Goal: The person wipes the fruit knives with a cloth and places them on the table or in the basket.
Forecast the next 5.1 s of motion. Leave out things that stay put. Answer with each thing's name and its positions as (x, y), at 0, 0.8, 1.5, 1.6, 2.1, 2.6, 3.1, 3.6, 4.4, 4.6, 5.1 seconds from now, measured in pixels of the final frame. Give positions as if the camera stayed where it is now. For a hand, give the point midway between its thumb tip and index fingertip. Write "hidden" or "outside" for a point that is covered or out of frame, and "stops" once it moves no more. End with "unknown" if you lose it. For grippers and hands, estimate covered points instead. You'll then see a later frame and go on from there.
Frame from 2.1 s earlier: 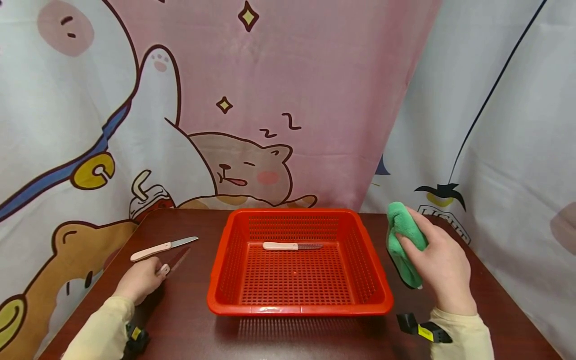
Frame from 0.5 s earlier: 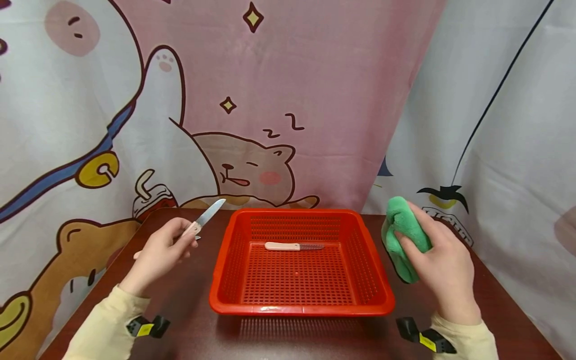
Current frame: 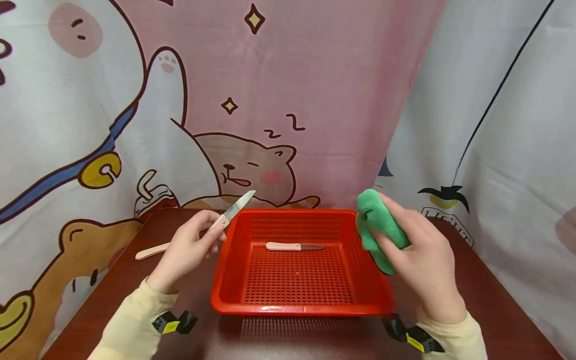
fruit knife with pale pink handle: (225, 219) (278, 223) (278, 235) (278, 234) (285, 230) (285, 232) (281, 231) (284, 229) (283, 234) stops
green cloth: (377, 229) (305, 237) (296, 238) (298, 236) (314, 226) (329, 228) (341, 227) (326, 230) (305, 236) (305, 236) (312, 231)
left hand: (231, 228) (282, 233) (292, 236) (292, 237) (290, 240) (290, 242) (287, 241) (290, 239) (296, 240) stops
right hand: (383, 215) (312, 232) (304, 235) (306, 234) (322, 222) (333, 216) (345, 214) (334, 223) (315, 235) (315, 235) (321, 228)

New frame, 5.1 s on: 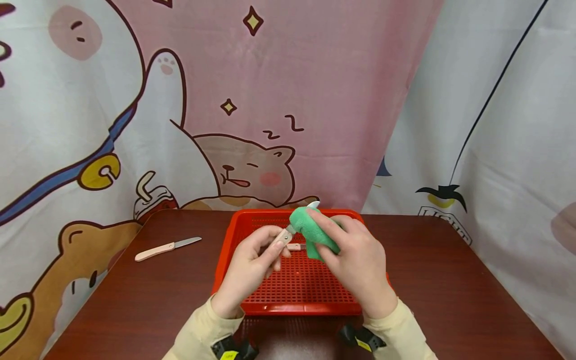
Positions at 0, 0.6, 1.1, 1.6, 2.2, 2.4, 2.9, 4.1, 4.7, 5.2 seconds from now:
green cloth: (311, 230) (327, 229) (334, 230) (341, 229) (330, 234) (320, 238) (308, 243) (321, 239) (340, 234) (353, 234)
right hand: (320, 227) (334, 219) (340, 218) (346, 217) (338, 225) (329, 231) (317, 239) (327, 230) (345, 223) (358, 221)

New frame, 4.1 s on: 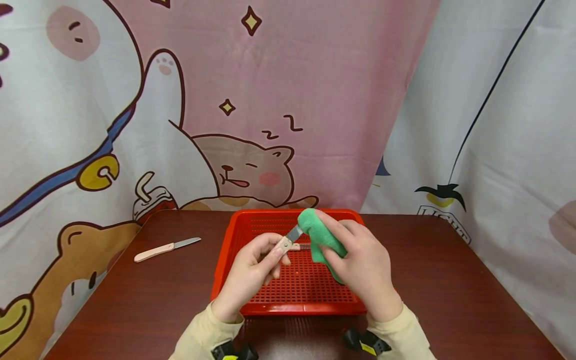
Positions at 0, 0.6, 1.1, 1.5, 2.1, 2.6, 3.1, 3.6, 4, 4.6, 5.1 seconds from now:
fruit knife with pale pink handle: (287, 240) (287, 243) (282, 239) (281, 238) (275, 232) (276, 231) (281, 233) (285, 239) (283, 240) (291, 239) (288, 239)
green cloth: (320, 239) (339, 234) (352, 234) (350, 235) (346, 238) (343, 238) (333, 241) (309, 249) (306, 249) (332, 240) (345, 237)
left hand: (295, 249) (295, 250) (288, 245) (286, 243) (280, 239) (279, 237) (283, 237) (292, 242) stops
right hand: (326, 230) (344, 222) (357, 221) (355, 223) (352, 225) (348, 226) (338, 231) (316, 244) (314, 245) (339, 229) (352, 224)

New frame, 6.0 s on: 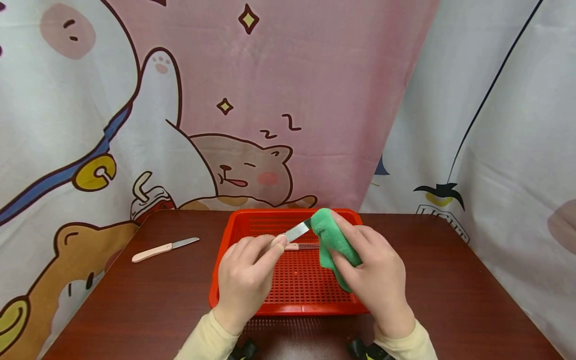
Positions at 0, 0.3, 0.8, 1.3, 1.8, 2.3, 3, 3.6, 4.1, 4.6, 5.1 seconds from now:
green cloth: (332, 242) (313, 249) (307, 249) (311, 246) (331, 240) (344, 239) (320, 247) (303, 252) (304, 249) (321, 244) (340, 239)
right hand: (339, 234) (321, 242) (315, 245) (321, 240) (339, 229) (350, 226) (327, 238) (309, 248) (311, 244) (328, 234) (346, 225)

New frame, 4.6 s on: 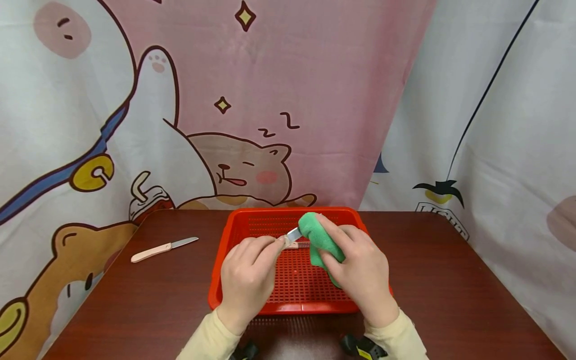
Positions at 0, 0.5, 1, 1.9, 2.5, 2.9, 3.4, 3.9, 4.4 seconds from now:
fruit knife with pale pink handle: (286, 239) (292, 239) (291, 238) (304, 225) (302, 246) (299, 250) (297, 253) stops
green cloth: (320, 243) (339, 237) (366, 232) (389, 229) stops
left hand: (289, 241) (294, 242) (291, 244) (307, 229) (304, 248) (302, 251) (302, 253) (305, 235) (282, 209)
right hand: (326, 233) (345, 224) (371, 215) (400, 209) stops

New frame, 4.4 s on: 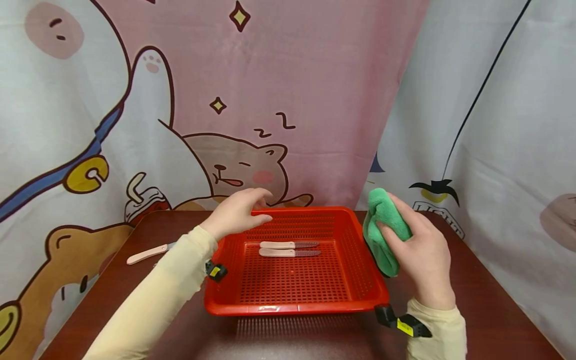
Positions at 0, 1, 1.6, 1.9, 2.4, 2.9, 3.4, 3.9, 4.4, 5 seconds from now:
fruit knife with pale pink handle: (162, 249) (162, 249) (162, 249) (162, 249) (166, 248) (165, 248) (163, 248) (161, 247) (165, 237) (187, 208)
green cloth: (383, 230) (381, 230) (381, 230) (381, 231) (380, 232) (381, 231) (382, 231) (381, 232) (380, 231) (363, 231)
left hand: (278, 209) (194, 226) (174, 236) (169, 241) (166, 247) (164, 253) (164, 255) (166, 251) (170, 243) (197, 218)

